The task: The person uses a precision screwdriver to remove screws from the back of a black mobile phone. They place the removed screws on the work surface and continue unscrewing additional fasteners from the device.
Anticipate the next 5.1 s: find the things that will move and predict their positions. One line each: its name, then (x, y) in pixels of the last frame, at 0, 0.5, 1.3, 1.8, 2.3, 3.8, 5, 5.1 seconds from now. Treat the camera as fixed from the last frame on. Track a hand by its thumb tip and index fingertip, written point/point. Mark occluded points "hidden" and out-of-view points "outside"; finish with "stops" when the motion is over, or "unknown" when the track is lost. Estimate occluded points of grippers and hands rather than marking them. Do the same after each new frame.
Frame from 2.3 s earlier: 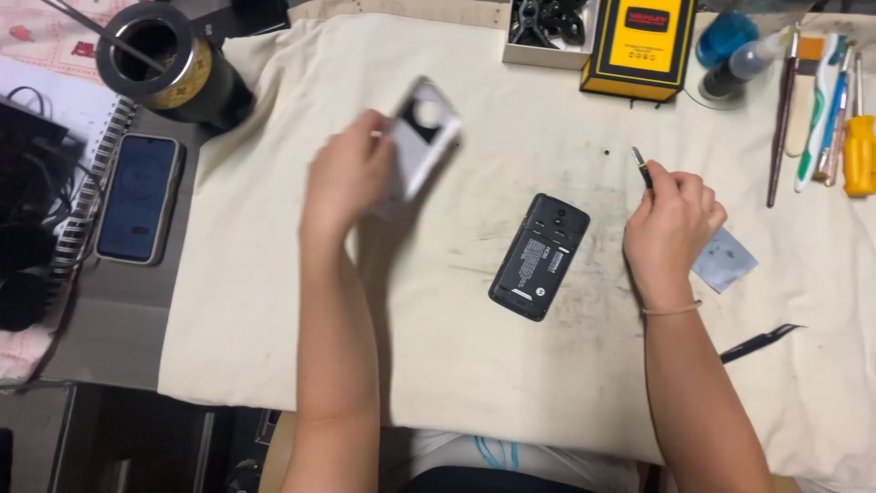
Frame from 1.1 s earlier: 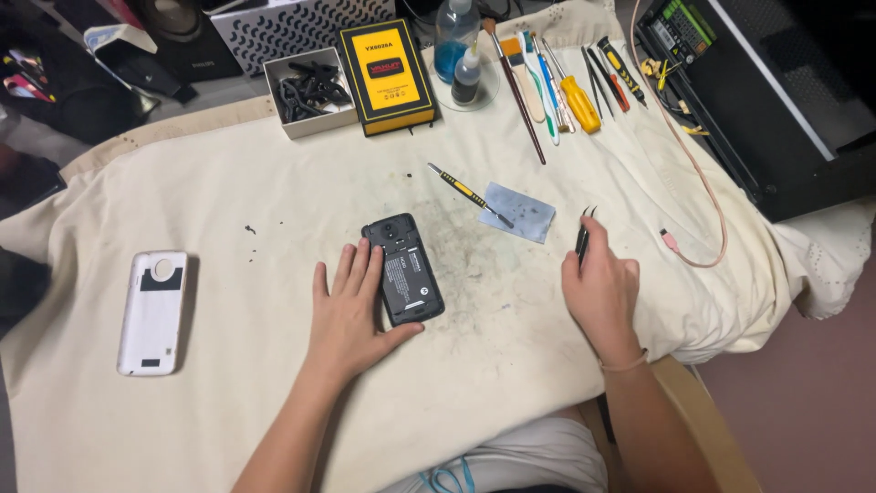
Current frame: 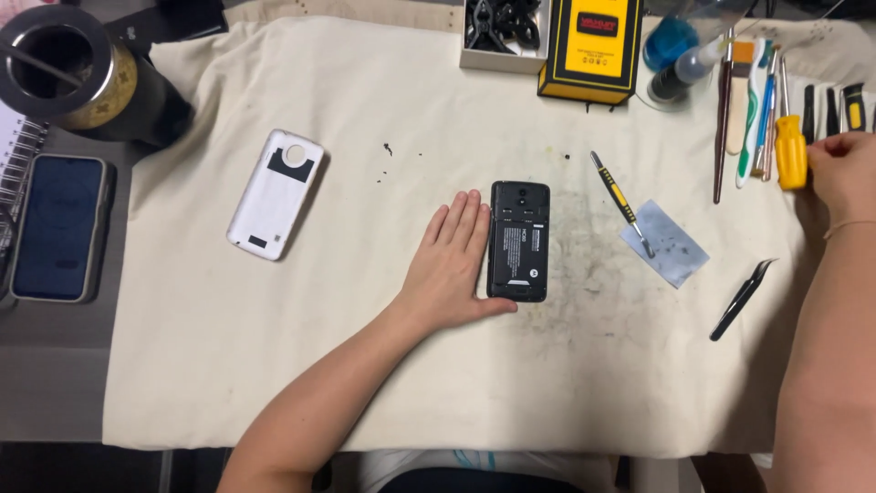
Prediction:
black phone with exposed battery: (519, 241) (524, 243) (489, 238) (489, 238) (488, 236) (486, 237) (495, 236) (495, 234)
straight black tweezers: (809, 115) (841, 181) (482, 132) (480, 133) (480, 132) (477, 133) (518, 136) (542, 153)
tiny black screw: (420, 155) (420, 155) (420, 155) (420, 155) (420, 157) (416, 159) (453, 166) (478, 184)
left hand: (515, 307)/(485, 206) (555, 309)/(481, 207) (470, 244)/(471, 209) (467, 227)/(468, 209) (466, 226)/(467, 208) (463, 224)/(466, 207) (475, 240)/(465, 208) (480, 245)/(466, 206)
right hand: (809, 141)/(811, 145) (859, 162)/(860, 157) (451, 145)/(456, 134) (452, 145)/(456, 136) (452, 144)/(456, 135) (447, 145)/(453, 138) (494, 141)/(501, 140) (520, 157)/(529, 156)

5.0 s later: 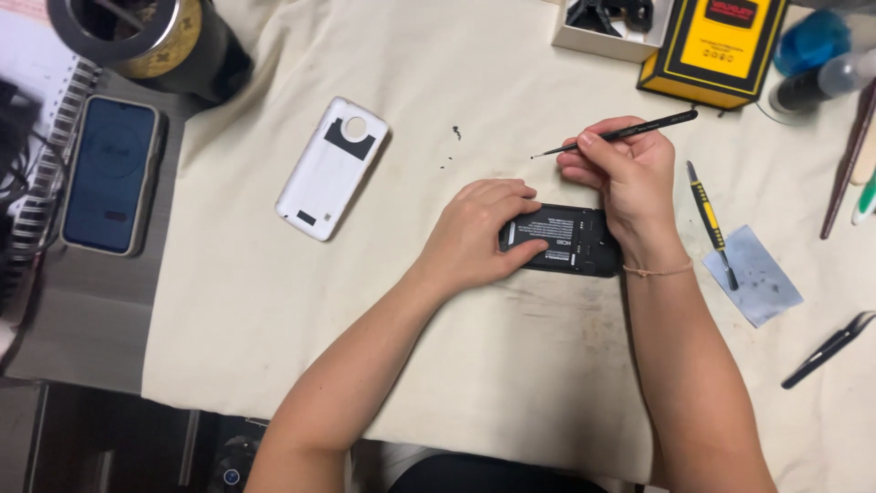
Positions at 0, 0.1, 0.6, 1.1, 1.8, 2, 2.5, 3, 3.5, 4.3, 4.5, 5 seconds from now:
black phone with exposed battery: (561, 240) (564, 238) (569, 239) (569, 239) (570, 240) (568, 239) (566, 257) (565, 257) (567, 256) (557, 237) stops
straight black tweezers: (616, 134) (640, 158) (721, 213) (714, 209) (719, 212) (738, 212) (728, 206) (720, 206) (723, 206) (679, 237) stops
tiny black screw: (531, 157) (555, 181) (636, 220) (631, 215) (626, 207) (626, 207) (626, 207) (626, 207) (625, 208) (600, 200) stops
left hand: (543, 245)/(537, 206) (549, 251)/(539, 204) (556, 269)/(550, 200) (556, 270)/(549, 200) (557, 270)/(549, 202) (552, 271)/(550, 204) (544, 287)/(551, 220) (546, 289)/(550, 219) (544, 287)/(548, 220) (543, 277)/(513, 220) (545, 281)/(518, 217) (588, 254)/(595, 189)
right hand: (582, 135)/(590, 133) (608, 157)/(618, 156) (681, 205)/(705, 201) (675, 201)/(718, 197) (679, 202)/(721, 200) (694, 199)/(739, 201) (676, 198)/(712, 195) (671, 198)/(704, 195) (674, 198)/(708, 195) (636, 209)/(666, 224) stops

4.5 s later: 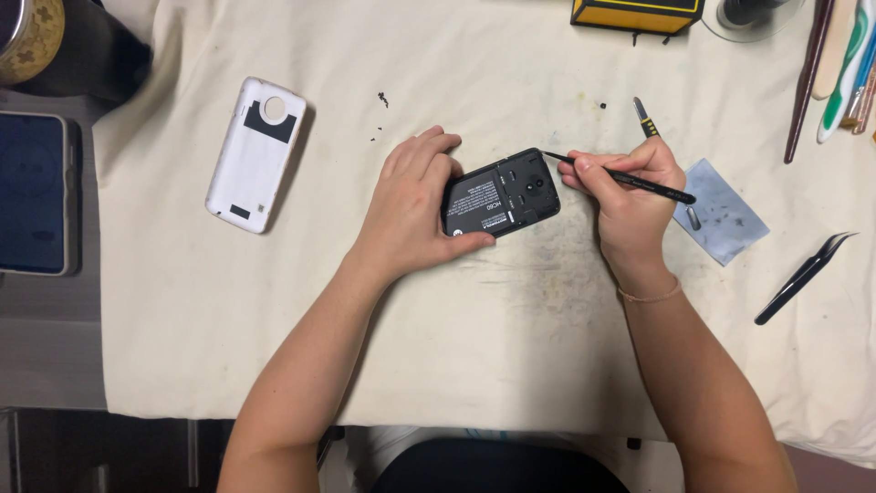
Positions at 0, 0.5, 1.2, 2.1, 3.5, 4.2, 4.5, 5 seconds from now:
black phone with exposed battery: (501, 197) (505, 200) (505, 201) (516, 244) (535, 236) (531, 235) (532, 236) (531, 249)
straight black tweezers: (620, 177) (621, 179) (637, 177) (753, 137) (731, 150) stops
black and yellow precision screwdriver: hidden hidden hidden outside outside (588, 119) (585, 120) (543, 136)
left hand: (494, 243)/(457, 181) (537, 209)/(534, 139) (541, 207)/(535, 156) (543, 257)/(500, 167) (529, 303)/(533, 208) (527, 306)/(521, 208) (527, 307)/(522, 208) (533, 201)/(518, 130)
right hand: (583, 156)/(615, 166) (580, 159)/(613, 170) (602, 154)/(635, 163) (737, 130)/(788, 134) outside (538, 136)/(537, 145) (536, 136)/(535, 145) (512, 158)/(520, 158)

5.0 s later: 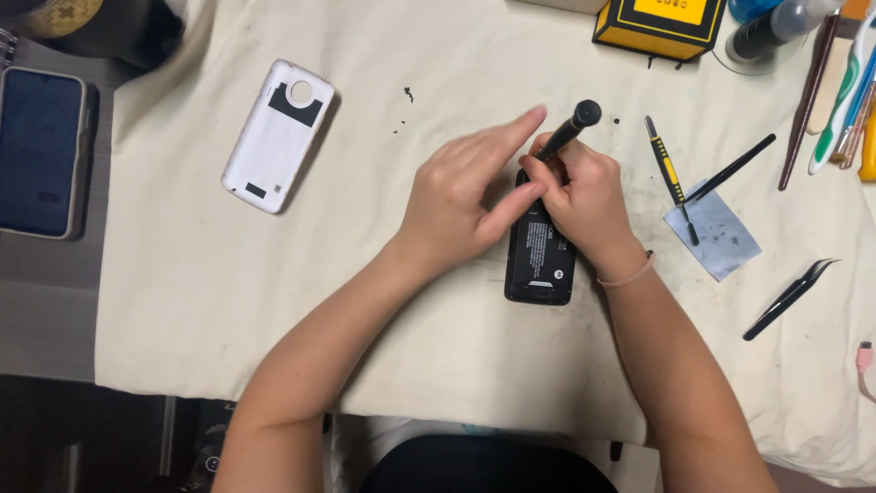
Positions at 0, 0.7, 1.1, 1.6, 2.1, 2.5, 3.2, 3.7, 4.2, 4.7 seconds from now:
black and yellow precision screwdriver: (561, 138) (566, 144) (558, 147) (572, 159) (565, 154) (573, 166) (580, 162) (568, 150) (563, 143) (571, 149)
left hand: (552, 195)/(546, 125) (590, 151)/(603, 134) (580, 144)/(580, 138) (591, 158)/(598, 150) (589, 152)/(590, 143) (594, 161)/(599, 152) (609, 161)/(608, 154) (593, 143)/(590, 134) (585, 136)/(584, 130) (597, 149)/(593, 143)
right hand: (528, 157)/(536, 158) (548, 154)/(548, 147) (537, 161)/(533, 144) (540, 159)/(552, 155) (533, 162)/(537, 159) (541, 162)/(545, 162) (548, 154)/(544, 160) (531, 158)/(534, 148) stops

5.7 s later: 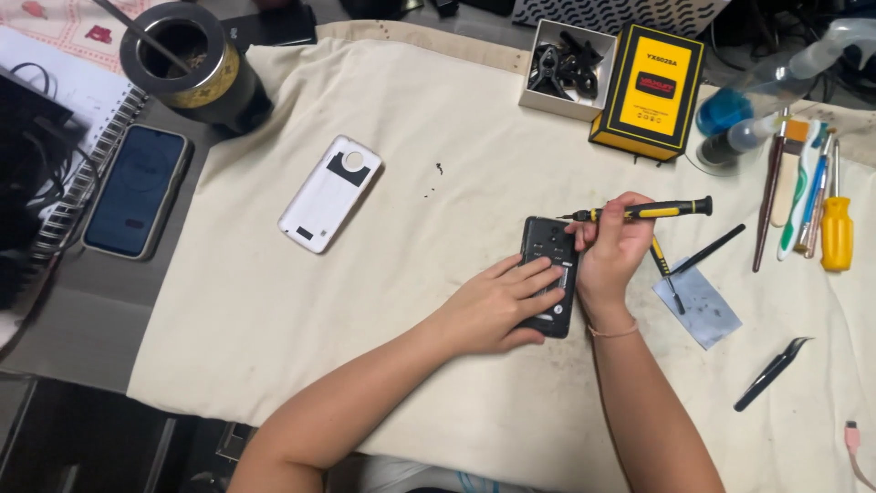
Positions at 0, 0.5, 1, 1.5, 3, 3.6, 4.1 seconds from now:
black phone with exposed battery: (547, 277) (553, 254) stops
black and yellow precision screwdriver: (643, 211) (495, 188) (490, 185) (491, 185) (626, 214) (609, 220) (607, 220)
left hand: (544, 338)/(563, 289) (538, 314)/(528, 298) (536, 316)/(527, 298) (536, 319)/(529, 299) (536, 312)/(546, 312) stops
right hand: (616, 198)/(609, 202) (466, 181)/(461, 178) (461, 183)/(455, 178) (463, 182)/(456, 177) (590, 202)/(594, 203) (564, 209)/(571, 221) (561, 212)/(567, 225)

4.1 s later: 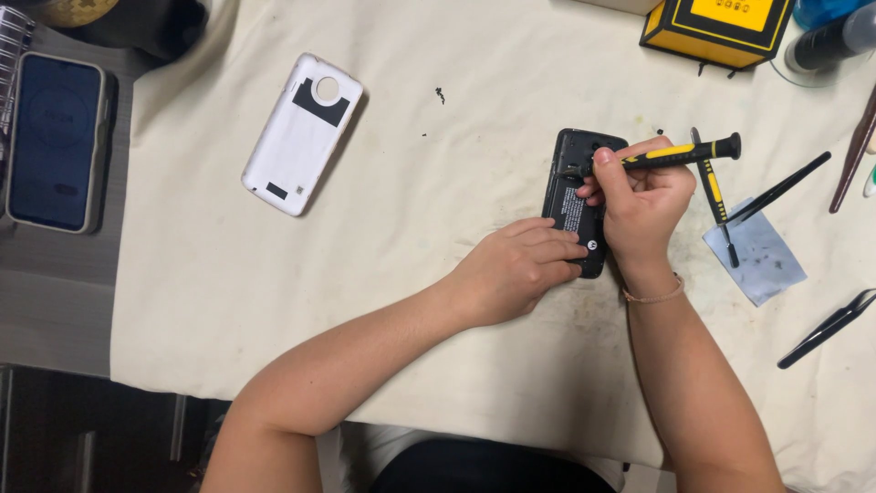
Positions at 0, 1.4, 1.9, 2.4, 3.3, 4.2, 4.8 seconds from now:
black and yellow precision screwdriver: (662, 157) (662, 152) (662, 149) (650, 162) (649, 163) (647, 176) (658, 159)
left hand: (567, 272)/(576, 271) (567, 271)/(573, 264) (558, 234)/(563, 215) (542, 203)/(550, 182) (545, 198)/(549, 194) (546, 204)/(550, 193) (559, 224)/(549, 188)
right hand: (602, 149)/(608, 165) (606, 144)/(611, 162) (608, 140)/(613, 161) (604, 160)/(606, 171) (603, 161)/(607, 168) (581, 169)/(592, 185) (604, 144)/(609, 164)

